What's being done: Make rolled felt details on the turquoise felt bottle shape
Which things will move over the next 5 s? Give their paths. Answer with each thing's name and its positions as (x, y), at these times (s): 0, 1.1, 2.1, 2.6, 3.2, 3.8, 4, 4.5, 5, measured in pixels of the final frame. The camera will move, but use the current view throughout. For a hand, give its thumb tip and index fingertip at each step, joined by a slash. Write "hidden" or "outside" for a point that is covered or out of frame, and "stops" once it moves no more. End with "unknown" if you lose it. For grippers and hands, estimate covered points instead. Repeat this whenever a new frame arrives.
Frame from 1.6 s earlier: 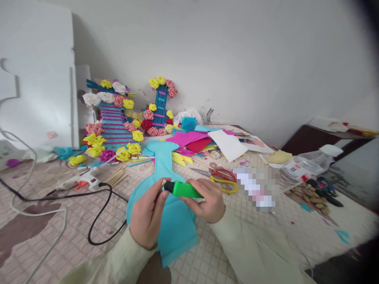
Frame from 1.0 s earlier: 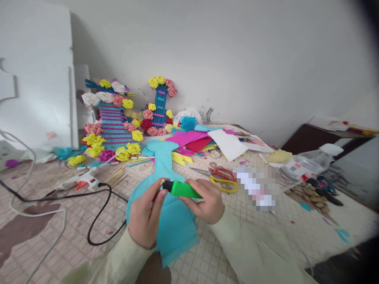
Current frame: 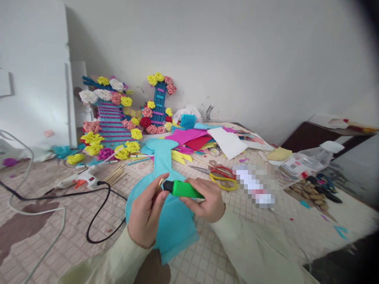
short wooden stick: (160, 184) (160, 185) (152, 190) (148, 192) (159, 184) stops
left hand: (164, 191)/(167, 176) (164, 192)/(166, 189) (149, 184)/(145, 210) (150, 180)/(142, 208) (156, 183)/(163, 189) (155, 187)/(164, 189) (155, 188)/(164, 190) (157, 189)/(165, 187) (166, 197)/(165, 182)

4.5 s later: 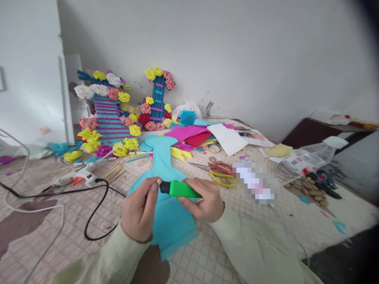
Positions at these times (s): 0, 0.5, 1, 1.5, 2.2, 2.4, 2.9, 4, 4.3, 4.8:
green utility knife: (179, 189) (181, 189) (181, 187) (196, 168) (210, 158) (217, 149) (212, 158) (219, 159) stops
short wooden stick: (159, 182) (160, 181) (160, 193) hidden hidden hidden hidden outside outside (132, 231)
white hot glue gun: (76, 174) (76, 174) (76, 174) (76, 174) (76, 174) (76, 174) (76, 174) (74, 159) (101, 108) (154, 156)
left hand: (155, 186)/(163, 184) (164, 194)/(164, 178) (162, 193)/(165, 194) (151, 196)/(146, 217) (159, 196)/(152, 217) (155, 189)/(151, 208) (146, 177)/(147, 196) outside/(13, 275) outside/(38, 234) (147, 247)/(136, 185)
right hand: (178, 199)/(180, 185) (180, 199)/(181, 186) (180, 198)/(182, 185) (193, 176)/(194, 170) (206, 164)/(206, 154) (214, 154)/(213, 145) (213, 155)/(209, 152) (68, 165)/(74, 172) (81, 140)/(99, 142) (114, 226)/(139, 217)

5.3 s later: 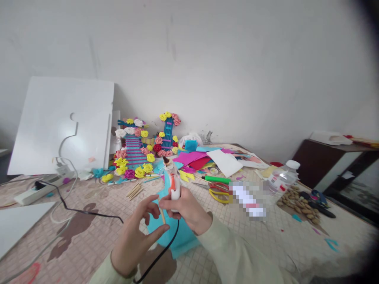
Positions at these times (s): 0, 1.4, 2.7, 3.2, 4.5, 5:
short wooden stick: (163, 216) (159, 184) (158, 185) (158, 185) (167, 198) (168, 199)
white hot glue gun: (172, 177) (229, 198) (192, 185) (192, 184) (193, 193) (193, 193)
left hand: (166, 224)/(159, 196) (161, 193)/(160, 175) (161, 190)/(156, 180) (161, 190)/(156, 178) (167, 209)/(166, 186) (168, 209)/(167, 186)
right hand: (159, 204)/(164, 204) (231, 213)/(213, 205) (190, 189)/(186, 194) (190, 189)/(186, 193) (191, 203)/(191, 211) (191, 203)/(193, 211)

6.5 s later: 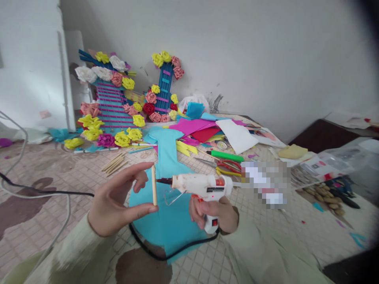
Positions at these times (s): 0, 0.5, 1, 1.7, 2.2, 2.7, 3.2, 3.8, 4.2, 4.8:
short wooden stick: (154, 186) (154, 185) (153, 184) (151, 183) (150, 182) (148, 181) (147, 179) (146, 178) (146, 177) (140, 177)
white hot glue gun: (201, 185) (200, 184) (199, 187) (199, 188) (199, 191) (200, 192) (200, 192) (199, 192) (199, 192) (202, 176)
left hand: (155, 202)/(151, 164) (155, 202)/(151, 163) (155, 200)/(151, 161) (156, 200)/(149, 160) (152, 202)/(146, 160) (152, 201)/(145, 159) (152, 199)/(144, 156) (152, 199)/(143, 156) (151, 197)/(143, 156) (146, 198)/(137, 154)
right hand: (199, 205)/(203, 215) (200, 205)/(203, 216) (200, 207)/(205, 219) (200, 209)/(205, 221) (200, 213)/(204, 228) (200, 215)/(206, 230) (200, 214)/(206, 227) (200, 215)/(207, 228) (200, 215)/(209, 230) (198, 194)/(193, 203)

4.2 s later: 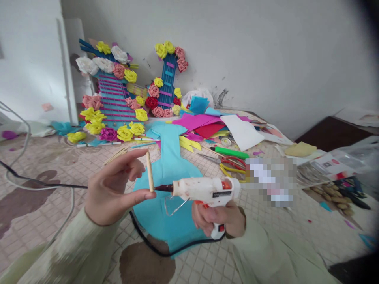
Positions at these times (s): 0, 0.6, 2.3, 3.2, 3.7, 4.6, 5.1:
short wooden stick: (150, 172) (144, 172) hidden (151, 211) (167, 192) (140, 214) (116, 206)
white hot glue gun: (204, 189) (208, 172) (43, 165) stops
turquoise felt rectangle: (185, 226) (185, 226) (185, 226) (185, 226) (190, 224) (181, 213) (153, 231)
right hand: (206, 212)/(214, 227) (203, 190)/(198, 200) (67, 176)/(94, 171) (188, 187)/(186, 189) (193, 225)/(183, 188) (190, 244)/(193, 249) outside

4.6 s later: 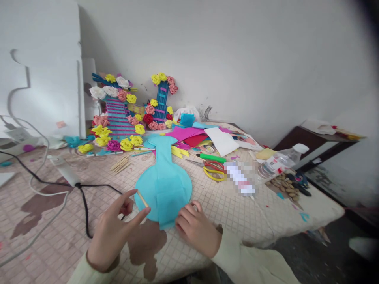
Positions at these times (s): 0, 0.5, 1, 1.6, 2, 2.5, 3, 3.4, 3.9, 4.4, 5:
short wooden stick: (143, 200) (128, 192) (171, 187) (173, 187) stops
turquoise felt rectangle: (172, 203) (152, 212) (158, 223) stops
left hand: (147, 207)/(138, 193) (132, 199)/(123, 184) (176, 193)/(167, 181) (176, 192)/(169, 184) (178, 191)/(169, 185) (178, 192)/(168, 186) (178, 192)/(168, 186) (177, 192)/(169, 189) (174, 189)/(167, 179) (170, 193)/(172, 186) (169, 195)/(172, 185)
right hand: (178, 223)/(180, 227) outside/(123, 273) (183, 171)/(181, 175) (185, 171)/(183, 174) (185, 173)/(183, 176) (184, 173)/(183, 178) (183, 173)/(182, 177) (174, 191)/(176, 186) (173, 191)/(172, 188) (177, 182)/(176, 183) (180, 179)/(180, 181)

